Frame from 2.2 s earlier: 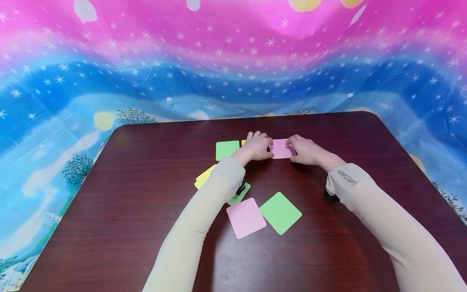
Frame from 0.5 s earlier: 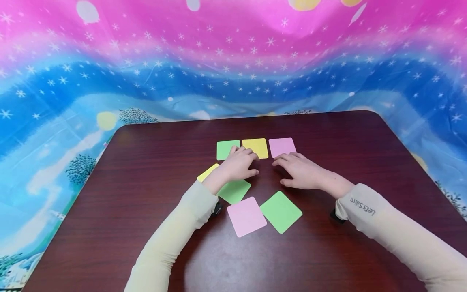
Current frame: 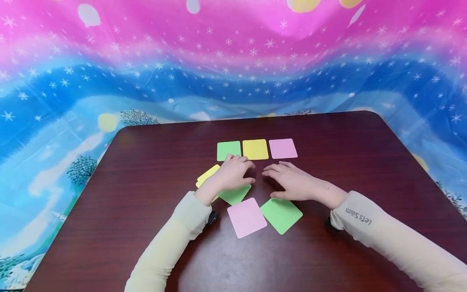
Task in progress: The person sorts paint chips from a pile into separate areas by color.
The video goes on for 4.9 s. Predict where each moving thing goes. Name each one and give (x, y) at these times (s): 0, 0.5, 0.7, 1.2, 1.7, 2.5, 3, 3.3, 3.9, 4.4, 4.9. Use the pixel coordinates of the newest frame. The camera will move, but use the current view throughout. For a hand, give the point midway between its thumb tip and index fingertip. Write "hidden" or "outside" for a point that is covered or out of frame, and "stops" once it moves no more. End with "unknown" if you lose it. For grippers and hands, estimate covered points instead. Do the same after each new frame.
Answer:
pink paint chip: (247, 217) (247, 217) (247, 217) (247, 217) (249, 217) (248, 215) (249, 216) (250, 217) (250, 218) (252, 214) (259, 201)
left hand: (257, 175) (251, 186) (248, 192) (245, 213) (243, 221) (243, 220) (241, 221) (241, 221) (240, 222) (243, 218) (249, 204)
right hand: (269, 186) (264, 200) (263, 202) (259, 209) (260, 212) (258, 212) (258, 213) (259, 218) (260, 220) (262, 214) (269, 201)

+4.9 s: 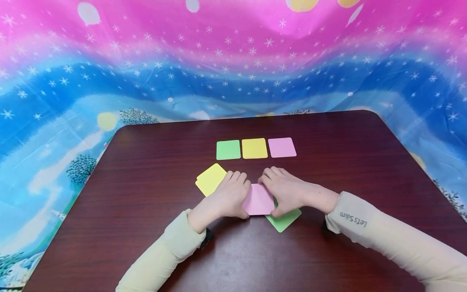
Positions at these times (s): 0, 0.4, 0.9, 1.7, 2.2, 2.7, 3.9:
pink paint chip: (258, 200) (261, 191) (265, 183) (274, 171) (278, 164) (281, 158) (283, 147)
left hand: (248, 203) (252, 194) (257, 185) (265, 175) (270, 167) (276, 162) (281, 152)
right hand: (268, 199) (271, 191) (277, 182) (283, 171) (287, 164) (292, 161) (293, 151)

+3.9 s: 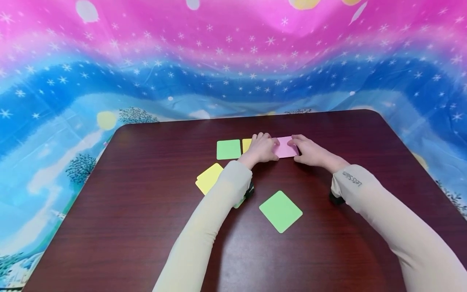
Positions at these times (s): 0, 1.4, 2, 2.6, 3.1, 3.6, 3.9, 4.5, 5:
green paint chip: (281, 211) (281, 211) (281, 211) (281, 211) (281, 211) (281, 211) (282, 210) (280, 202) (279, 197)
left hand: (282, 152) (281, 154) (275, 163) (276, 177) (278, 194) (279, 202) (279, 202) (276, 198) (273, 196)
right hand: (295, 151) (292, 153) (293, 161) (295, 171) (298, 181) (298, 189) (297, 190) (293, 199) (290, 203)

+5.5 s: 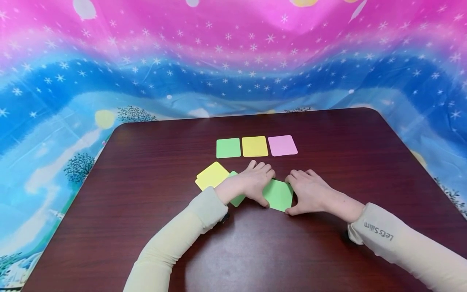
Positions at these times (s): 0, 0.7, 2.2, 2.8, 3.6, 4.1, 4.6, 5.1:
green paint chip: (277, 195) (276, 196) (272, 183) (259, 170) (246, 159) (238, 154) (234, 150) (229, 148)
left hand: (274, 193) (273, 196) (267, 184) (254, 171) (242, 159) (235, 154) (231, 151) (227, 149)
right hand: (290, 200) (286, 200) (283, 187) (269, 174) (256, 164) (249, 158) (243, 154) (238, 151)

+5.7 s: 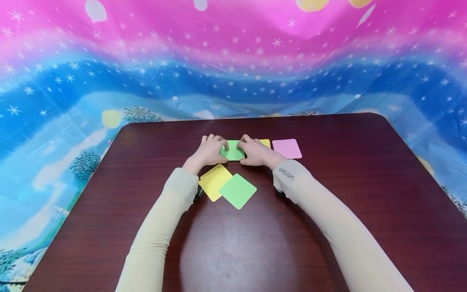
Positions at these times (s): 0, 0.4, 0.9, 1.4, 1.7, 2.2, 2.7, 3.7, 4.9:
left hand: (230, 155) (230, 156) (230, 156) (234, 164) (233, 168) (234, 184) stops
right hand: (241, 154) (240, 155) (242, 155) (247, 161) (247, 169) (250, 178) (251, 184) (249, 193) (249, 191)

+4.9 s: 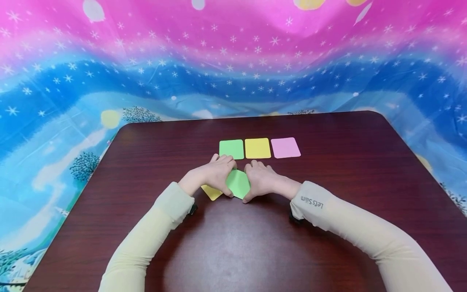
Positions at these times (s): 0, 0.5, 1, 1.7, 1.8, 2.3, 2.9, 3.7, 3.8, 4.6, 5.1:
green paint chip: (238, 184) (235, 169) (232, 159) (231, 151) stops
yellow paint chips: (212, 192) (212, 192) (212, 192) (212, 192) (212, 192) (212, 192) (212, 192) (212, 192) (212, 192) (219, 183) (220, 184)
left hand: (236, 184) (232, 169) (228, 159) (228, 150) (229, 149) (228, 155) (226, 154) (218, 164) (217, 166) (212, 187) (212, 189)
right hand: (248, 190) (247, 175) (242, 162) (240, 155) (241, 154) (241, 153) (242, 154) (237, 164) (236, 165) (225, 178) (225, 180)

